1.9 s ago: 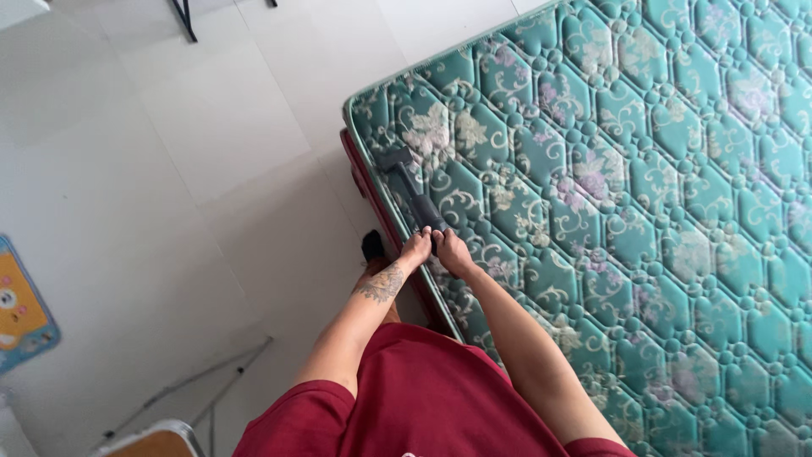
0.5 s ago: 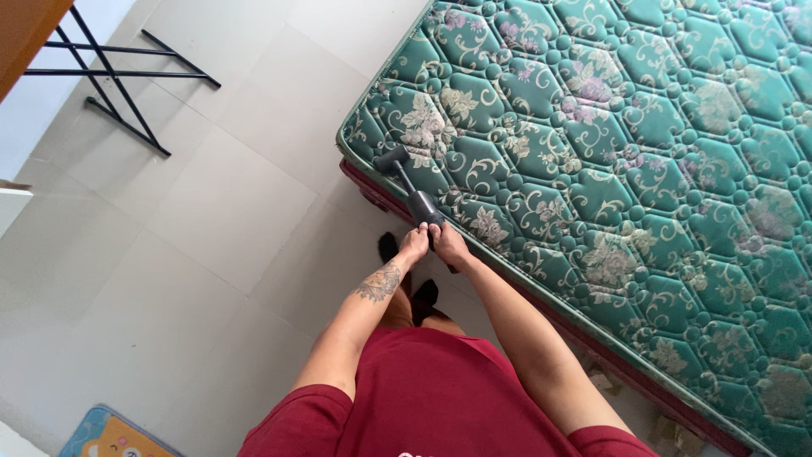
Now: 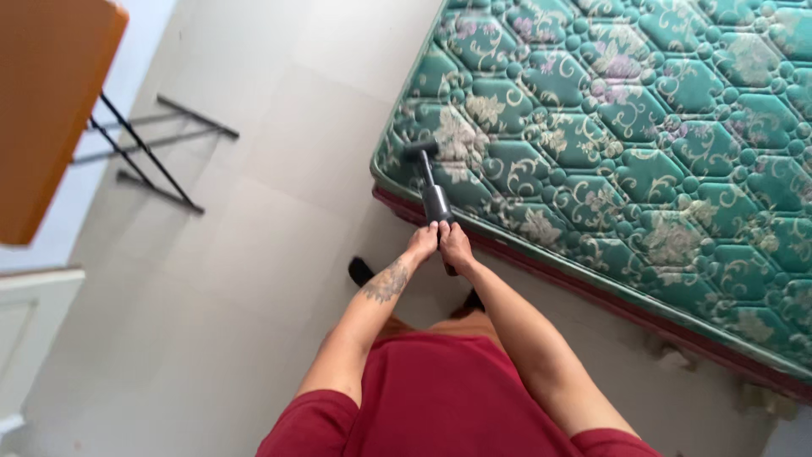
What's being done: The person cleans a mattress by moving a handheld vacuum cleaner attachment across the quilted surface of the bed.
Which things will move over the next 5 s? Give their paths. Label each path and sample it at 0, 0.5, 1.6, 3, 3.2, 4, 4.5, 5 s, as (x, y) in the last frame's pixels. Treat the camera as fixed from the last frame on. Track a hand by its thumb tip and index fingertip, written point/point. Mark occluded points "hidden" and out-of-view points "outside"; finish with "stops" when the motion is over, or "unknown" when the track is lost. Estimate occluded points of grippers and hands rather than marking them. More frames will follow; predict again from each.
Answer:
dark gray handheld vacuum cleaner: (435, 199) (405, 157) (417, 108) (372, 181) (384, 155) (432, 21) (428, 50) (446, 22)
left hand: (439, 214)/(438, 226) (386, 177)/(390, 195) (407, 119)/(399, 139) (364, 195)/(354, 210) (374, 168)/(362, 185) (419, 29)/(410, 53) (415, 65)/(414, 87) (435, 29)/(431, 49)
right hand: (443, 217)/(447, 226) (401, 174)/(401, 187) (415, 128)/(411, 145) (363, 202)/(362, 214) (376, 175)/(374, 189) (423, 34)/(416, 52) (415, 63)/(414, 81) (437, 34)/(435, 54)

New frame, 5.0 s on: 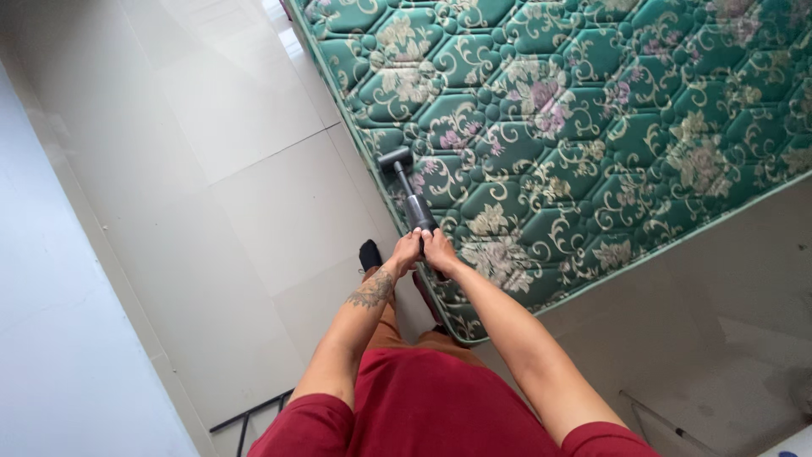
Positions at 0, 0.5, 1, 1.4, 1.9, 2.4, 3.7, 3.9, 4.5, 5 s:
dark gray handheld vacuum cleaner: (417, 209) (378, 131) (405, 179) (426, 210) (400, 163) (351, 80) (388, 153) (382, 138) (328, 37) outside
left hand: (419, 225)/(424, 234) (378, 147)/(376, 147) (406, 194)/(402, 189) (431, 232)/(423, 224) (401, 184)/(400, 181) (348, 105)/(350, 104) (388, 180)/(391, 180) (383, 165)/(387, 166) (323, 64)/(330, 67) (302, 29)/(309, 22)
right hand: (427, 228)/(432, 236) (384, 142)/(388, 159) (412, 190)/(417, 204) (437, 229)/(443, 239) (411, 181)/(418, 194) (353, 90)/(363, 107) (399, 169)/(408, 182) (389, 149)/(400, 161) (334, 50)/(346, 66) outside/(319, 11)

